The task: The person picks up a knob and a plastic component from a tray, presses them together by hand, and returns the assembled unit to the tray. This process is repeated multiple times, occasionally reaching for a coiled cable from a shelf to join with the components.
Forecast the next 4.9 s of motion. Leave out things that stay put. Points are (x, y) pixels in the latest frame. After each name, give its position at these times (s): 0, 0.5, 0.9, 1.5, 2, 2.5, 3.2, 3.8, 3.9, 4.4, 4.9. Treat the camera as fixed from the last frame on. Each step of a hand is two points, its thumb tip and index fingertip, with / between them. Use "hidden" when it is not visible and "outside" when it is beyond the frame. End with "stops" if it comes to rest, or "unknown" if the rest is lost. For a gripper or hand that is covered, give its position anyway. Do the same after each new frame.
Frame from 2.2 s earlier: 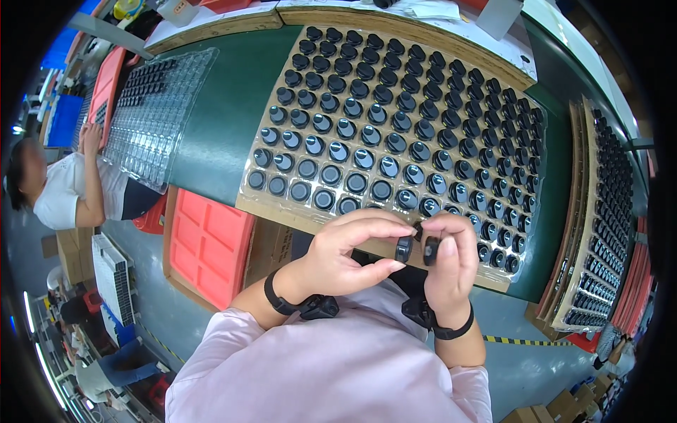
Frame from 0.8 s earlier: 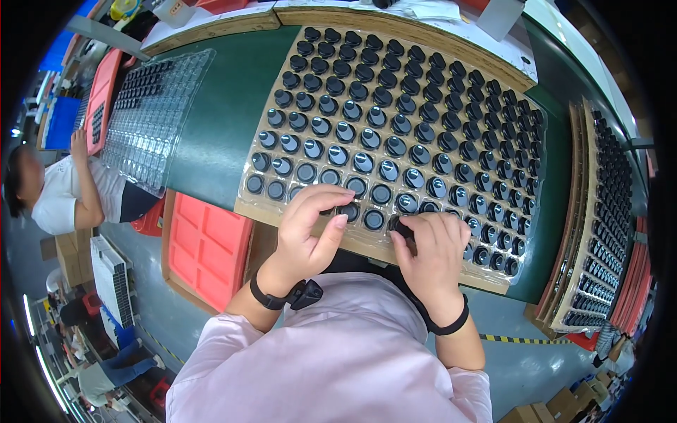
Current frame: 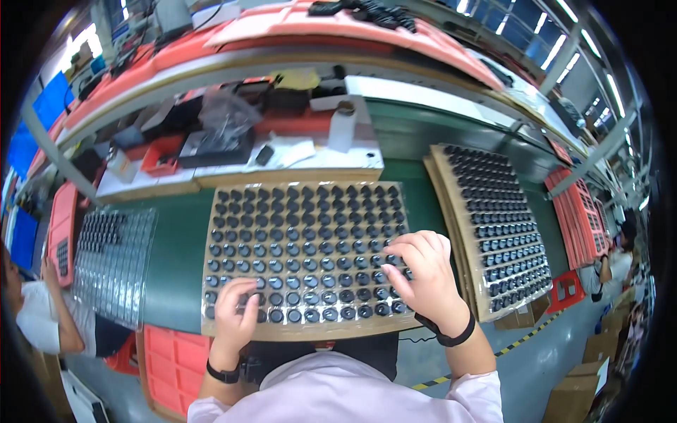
stack of black oval caps: hidden hidden hidden hidden hidden outside (339, 4) outside outside (275, 134) (288, 347)
left hand: (255, 299)/(255, 288) (243, 282)/(244, 273) (248, 275)/(247, 263) (215, 288)/(210, 274) (165, 309)/(162, 297) (169, 298)/(166, 288) (176, 301)/(174, 292) (178, 303)/(179, 296) (180, 303)/(180, 296) (221, 296)/(226, 286) (277, 317)/(304, 344)
right hand: (392, 268)/(393, 252) (419, 261)/(425, 250) (473, 200)/(476, 191) (443, 20)/(443, 16) (344, 10)/(339, 5) (344, 2)/outside outside outside outside (268, 158)/(258, 118) (297, 350)/(285, 339)

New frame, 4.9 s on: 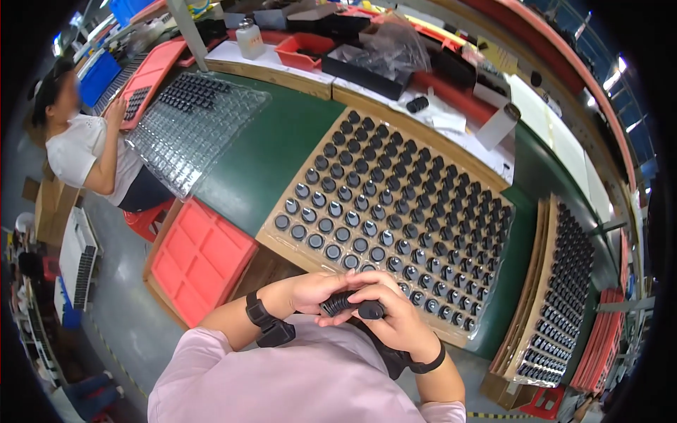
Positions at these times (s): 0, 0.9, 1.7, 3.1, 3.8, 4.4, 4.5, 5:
stack of black oval caps: (347, 304) (357, 319) (342, 298) (343, 287) (348, 292) (339, 285) (340, 283) (336, 267)
round black knob: (378, 254) (378, 254) (378, 254) (368, 295) (370, 301) (367, 294) (368, 291) (378, 268)
black oval cap: hidden hidden (370, 296) (406, 292) (378, 301) (374, 297) (375, 293) hidden
left hand: (351, 266)/(360, 308) (353, 317)/(357, 320) (349, 293)/(351, 316) (366, 311)/(368, 282) (367, 315)/(373, 285) (363, 308)/(369, 279) (362, 307)/(368, 278) (335, 275)/(353, 278)
right hand: (357, 312)/(356, 294) (355, 327)/(357, 307) (369, 303)/(372, 284) (412, 285)/(407, 275) (385, 292)/(380, 285) (374, 305)/(382, 282) (368, 304)/(381, 281) (376, 284)/(388, 269)

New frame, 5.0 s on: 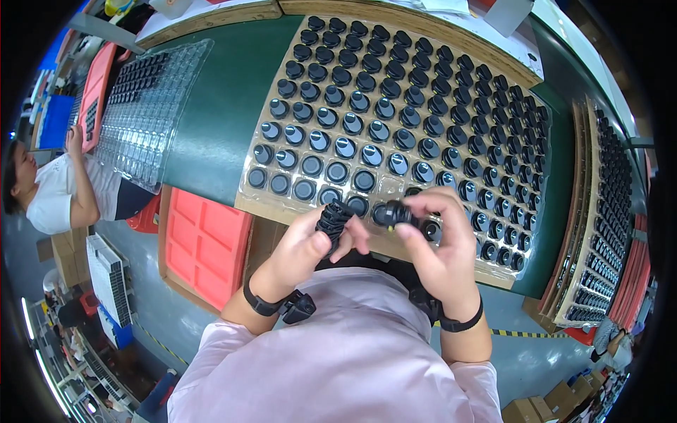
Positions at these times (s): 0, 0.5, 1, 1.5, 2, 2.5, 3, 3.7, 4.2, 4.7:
stack of black oval caps: (332, 224) (336, 254) (350, 263) (318, 241) (337, 235) (342, 255) (342, 261) (333, 258) (325, 238) (323, 252)
round black knob: (392, 214) (396, 190) stops
round black knob: (383, 214) (383, 214) (383, 214) (384, 216) (377, 250) (383, 258) (384, 261) (378, 258) (398, 232) (386, 214)
black oval cap: hidden hidden hidden hidden (409, 250) (395, 259) (397, 262) (391, 259) hidden hidden
left hand: (329, 242)/(362, 230) (329, 230)/(347, 279) (353, 239)/(363, 282) (309, 228)/(349, 253) (375, 270)/(378, 231) (385, 281)/(382, 236) (387, 285)/(384, 240) (379, 284)/(376, 235) (344, 271)/(358, 241) (313, 235)/(342, 272)
right hand: (394, 236)/(406, 211) (397, 198)/(402, 180) (374, 265)/(371, 242) (393, 228)/(395, 209) (390, 268)/(396, 239) (404, 265)/(405, 235) (410, 251)/(404, 236) (385, 280)/(396, 238) (395, 246)/(406, 220) (388, 225)/(393, 207)

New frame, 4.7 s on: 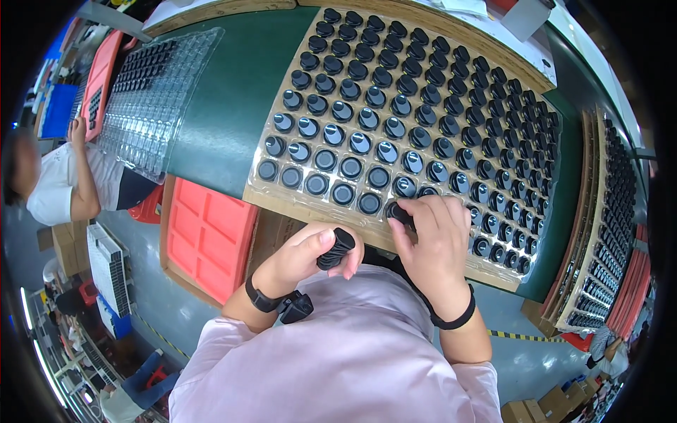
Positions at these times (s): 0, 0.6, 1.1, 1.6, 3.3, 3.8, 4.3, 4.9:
stack of black oval caps: (335, 249) (348, 250) (305, 234) (332, 239) (324, 257) (314, 223) (328, 249) (354, 277)
round black knob: (378, 178) (378, 178) (383, 179) (371, 251) (367, 253) (374, 208) (383, 178) (378, 178)
left hand: (327, 231)/(352, 269) (344, 231)/(365, 268) (285, 218)/(337, 244) (365, 268)/(370, 231) (368, 274)/(369, 231) (343, 239)/(352, 213) (325, 231)/(349, 260) (361, 268)/(374, 284)
right hand: (399, 223)/(406, 205) (366, 254)/(361, 227) (390, 191)/(396, 173) (389, 262)/(389, 236) (386, 256)/(388, 231) (378, 224)/(387, 197) (388, 185)/(391, 165) (362, 279)/(361, 257)

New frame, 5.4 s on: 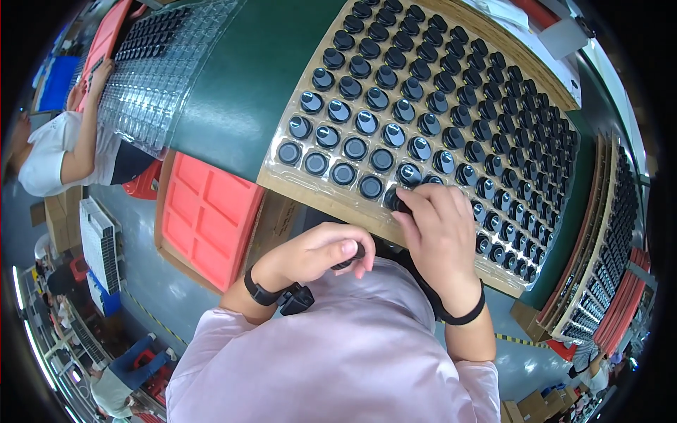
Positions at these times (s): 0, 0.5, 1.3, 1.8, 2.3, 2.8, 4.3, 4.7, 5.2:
stack of black oval caps: (349, 255) (356, 236) (359, 235) (355, 235) (372, 266) (371, 267) (343, 239) (343, 241) (345, 246)
round black knob: (398, 199) (401, 241) (402, 249) (401, 246) (417, 257) (416, 261) (407, 207) (398, 198) hidden
black oval cap: hidden hidden (424, 311) (451, 296) (428, 258) (428, 263) hidden hidden hidden
left hand: (358, 243)/(366, 267) (395, 265)/(394, 218) (383, 274)/(407, 223) (392, 270)/(405, 219) (406, 276)/(418, 238) (407, 276)/(417, 239) (326, 246)/(360, 239) (330, 220)/(362, 250) (341, 226)/(360, 258)
right hand: (405, 215)/(408, 193) (412, 254)/(417, 228) (416, 324)/(415, 295) (442, 314)/(442, 274) (435, 262)/(437, 229) (451, 253)/(448, 234) (407, 216)/(417, 197) (399, 213)/(405, 193) (357, 251)/(356, 223)

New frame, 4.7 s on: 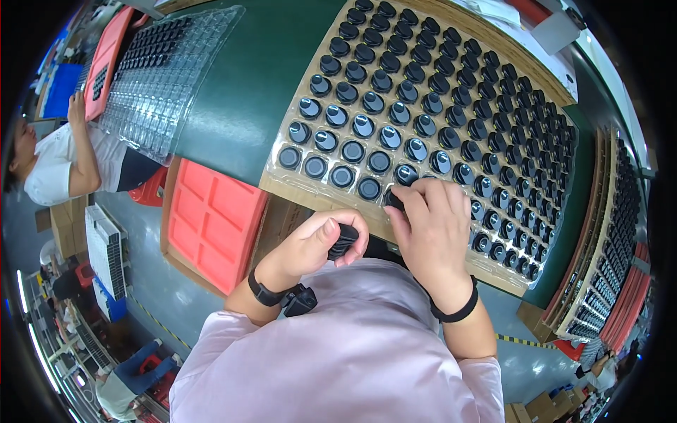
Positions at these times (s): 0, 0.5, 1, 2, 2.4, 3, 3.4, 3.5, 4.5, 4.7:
stack of black oval caps: (342, 241) (344, 246) (320, 244) (333, 248) (350, 256) (341, 249) (335, 246) (335, 246) (306, 228) (309, 229)
round black knob: (379, 162) (379, 162) (381, 163) (378, 241) (396, 252) (386, 245) (382, 242) (381, 242) (385, 165) (378, 162)
black oval cap: hidden hidden hidden (438, 229) (410, 253) (421, 244) (394, 245) (393, 244) hidden hidden
left hand: (328, 220)/(362, 250) (339, 226)/(360, 258) (310, 222)/(340, 251) (373, 262)/(376, 218) (387, 266)/(395, 221) (380, 263)/(390, 218) (376, 262)/(383, 214) (375, 261)/(382, 213) (280, 213)/(345, 193) (277, 205)/(347, 203)
right hand: (398, 213)/(403, 193) (356, 251)/(355, 223) (388, 177)/(391, 154) (445, 232)/(421, 210) (406, 259)/(404, 220) (423, 239)/(415, 219) (403, 252)/(406, 220) (393, 257)/(401, 222) (391, 173)/(394, 155) (381, 179)/(383, 156)

